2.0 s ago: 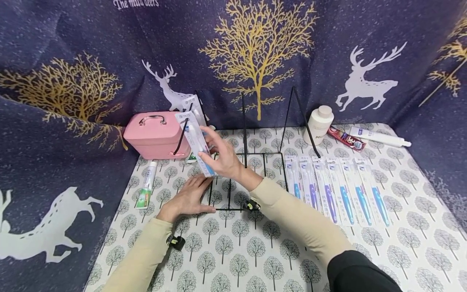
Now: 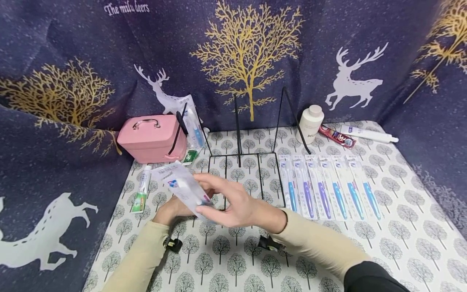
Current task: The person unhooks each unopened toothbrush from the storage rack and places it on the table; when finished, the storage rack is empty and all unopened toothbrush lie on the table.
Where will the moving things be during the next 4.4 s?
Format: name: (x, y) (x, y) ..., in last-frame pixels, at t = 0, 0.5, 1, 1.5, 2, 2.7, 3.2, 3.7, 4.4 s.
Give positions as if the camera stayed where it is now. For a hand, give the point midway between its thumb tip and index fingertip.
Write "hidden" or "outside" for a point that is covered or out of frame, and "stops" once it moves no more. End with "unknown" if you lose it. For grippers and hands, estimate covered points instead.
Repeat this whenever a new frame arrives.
packaged blue toothbrush: (185, 190) (263, 175) (335, 151) (375, 154) (390, 169) (385, 184) (386, 189) stops
right hand: (195, 194) (272, 180) (341, 157) (385, 155) (397, 160) (384, 170) (383, 175) stops

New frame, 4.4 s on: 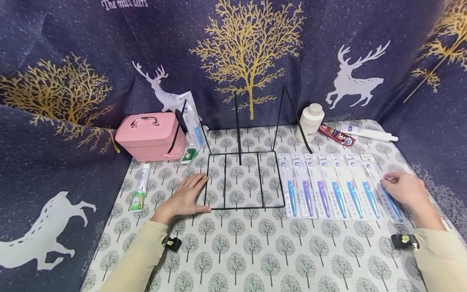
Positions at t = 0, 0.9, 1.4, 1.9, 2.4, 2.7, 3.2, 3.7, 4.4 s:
right hand: (384, 178) (313, 175) (269, 169) (240, 156) (218, 145) (207, 138) (200, 124) (192, 126) (193, 130)

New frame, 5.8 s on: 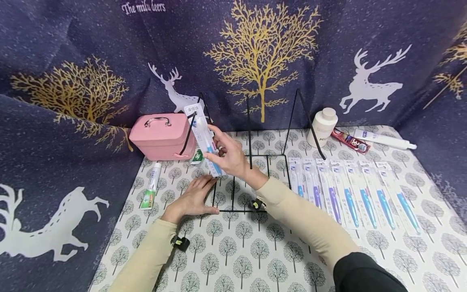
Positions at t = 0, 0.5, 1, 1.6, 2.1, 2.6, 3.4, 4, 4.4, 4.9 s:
packaged blue toothbrush: (204, 140) (201, 151) (201, 164) (196, 177) (188, 188) (189, 191) (274, 170) (344, 157) (377, 158) (390, 163)
left hand: (217, 195) (216, 195) (217, 196) (218, 198) (211, 203) unknown
right hand: (206, 141) (203, 152) (202, 166) (200, 181) (194, 195) (200, 202) (282, 184) (349, 170) (384, 167) (399, 166)

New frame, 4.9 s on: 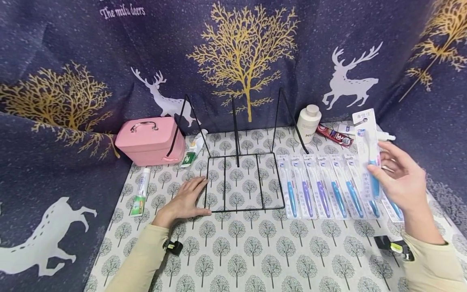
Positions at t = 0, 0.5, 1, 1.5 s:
packaged blue toothbrush: (369, 154) (376, 163) (382, 175) (386, 182)
right hand: (377, 157) (383, 161) (384, 165) (386, 171)

